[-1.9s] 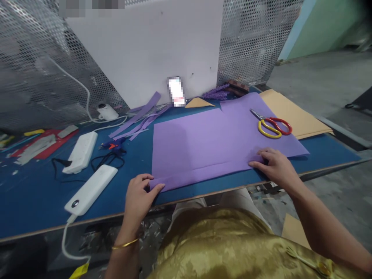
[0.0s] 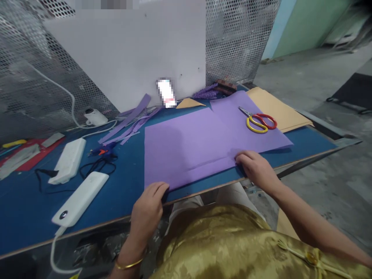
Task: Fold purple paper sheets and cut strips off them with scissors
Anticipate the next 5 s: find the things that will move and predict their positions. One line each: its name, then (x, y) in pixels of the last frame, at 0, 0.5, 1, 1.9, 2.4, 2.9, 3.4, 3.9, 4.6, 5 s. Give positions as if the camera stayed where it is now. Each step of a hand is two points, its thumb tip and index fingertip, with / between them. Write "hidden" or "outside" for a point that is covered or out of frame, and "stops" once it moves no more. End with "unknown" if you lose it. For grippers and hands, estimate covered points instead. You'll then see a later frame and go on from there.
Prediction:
left hand: (157, 197)/(170, 186) (197, 217)/(185, 183) (211, 214)/(202, 181) (219, 201)/(208, 174) (219, 201)/(208, 173) (197, 202)/(178, 185) (190, 208)/(180, 185) (202, 203)/(191, 181) (174, 211)/(156, 191) (198, 202)/(197, 181)
right hand: (244, 161)/(236, 162) (227, 181)/(224, 164) (219, 186)/(215, 168) (215, 193)/(209, 174) (231, 178)/(231, 161) (209, 192)/(205, 175) (200, 198)/(196, 179) (227, 182)/(221, 169) (233, 176)/(231, 164) (201, 198)/(194, 182)

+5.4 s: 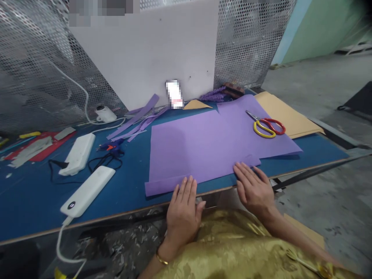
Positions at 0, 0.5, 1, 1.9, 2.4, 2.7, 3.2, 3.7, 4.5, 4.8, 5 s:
left hand: (203, 201)/(198, 181) (162, 206)/(154, 188) (198, 203)/(199, 181) (215, 202)/(209, 179) (209, 204)/(199, 181) (184, 205)/(174, 187) (166, 208)/(151, 192) (205, 201)/(202, 180) (216, 202)/(208, 179) (213, 200)/(209, 178) (209, 202)/(200, 178)
right hand: (235, 182)/(229, 169) (248, 178)/(247, 164) (203, 202)/(197, 185) (225, 188)/(222, 172) (232, 185)/(227, 170) (249, 179)/(246, 165) (250, 180)/(249, 164) (208, 197)/(201, 182) (236, 183)/(235, 167) (215, 194)/(210, 178) (234, 185)/(228, 171)

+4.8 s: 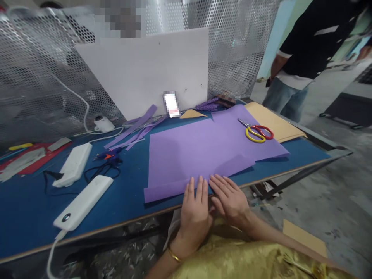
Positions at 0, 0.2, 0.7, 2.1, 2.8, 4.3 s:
left hand: (212, 203)/(207, 181) (208, 206)/(199, 182) (172, 215)/(157, 196) (179, 211)/(165, 192) (200, 210)/(186, 186) (174, 211)/(167, 192)
right hand: (214, 197)/(209, 182) (231, 188)/(225, 174) (246, 180)/(242, 168) (232, 185)/(230, 171) (244, 180)/(240, 166) (245, 180)/(240, 167)

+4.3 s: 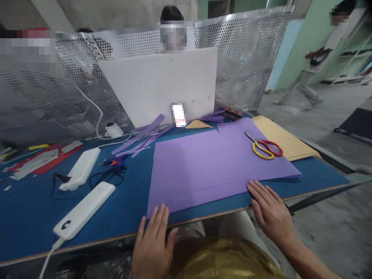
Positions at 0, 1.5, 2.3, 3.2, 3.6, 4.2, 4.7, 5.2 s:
purple paper sheet with a creased edge: (199, 169) (193, 169) (199, 155) (149, 131) (130, 153) (177, 108) (194, 168) (192, 185)
left hand: (174, 229)/(169, 207) (150, 206)/(161, 207) (161, 182)/(160, 177) (129, 128)/(130, 128) (142, 160)/(136, 159) (153, 75)/(151, 74) (156, 164)/(155, 164) (148, 183)/(147, 183)
right hand: (253, 201)/(247, 185) (226, 195)/(219, 193) (254, 151)/(252, 153) (218, 156)/(217, 150) (266, 149)/(269, 148) (269, 153)/(269, 152) (266, 152)/(268, 149) (259, 151)/(263, 143)

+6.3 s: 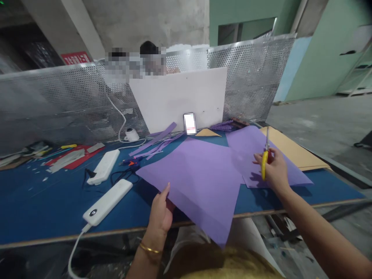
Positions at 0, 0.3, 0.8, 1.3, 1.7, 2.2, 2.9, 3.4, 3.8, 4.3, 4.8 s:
purple paper sheet with a creased edge: (196, 178) (199, 180) (199, 181) (201, 181) (200, 181) (200, 180) (200, 180) (200, 181) stops
scissors with red and yellow handles: (264, 185) (265, 195) (296, 256) (285, 266) (281, 264) (272, 260) (271, 260) (271, 260) (267, 257) (261, 256) (260, 253)
left hand: (172, 184)/(172, 181) (201, 211)/(197, 209) (228, 232)/(224, 230) (231, 233)/(227, 235) (228, 233)/(226, 236) (230, 236)/(229, 239) (231, 235)/(230, 240) (224, 230)/(220, 232) (227, 233)/(224, 233) (228, 236)/(226, 235) (220, 230)/(218, 231)

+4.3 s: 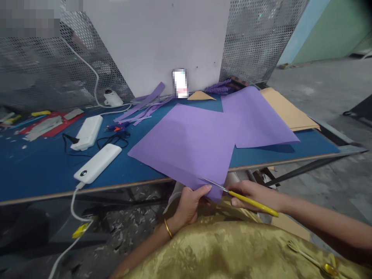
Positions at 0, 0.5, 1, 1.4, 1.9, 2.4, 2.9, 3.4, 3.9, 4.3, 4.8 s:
scissors with red and yellow handles: (238, 196) (237, 195) (235, 193) (233, 190) (232, 191) (229, 188) (230, 188) (225, 187) (223, 185) (220, 183) (213, 180)
left hand: (212, 185)/(210, 185) (204, 181)/(203, 183) (205, 183)/(203, 185) (207, 182)/(204, 184) (200, 179)/(197, 179) (202, 180)/(199, 183) (196, 178)/(194, 179) (197, 179)/(196, 176) (194, 177)/(193, 175) stops
right hand: (228, 205)/(232, 205) (228, 204)/(238, 204) (225, 202)/(232, 203) (223, 200)/(229, 201) (223, 200)/(233, 201) (219, 197)/(229, 198) (219, 198)/(231, 198) (215, 197)/(229, 197) (211, 199)/(225, 195) (209, 195)/(225, 192) (200, 191)/(217, 190)

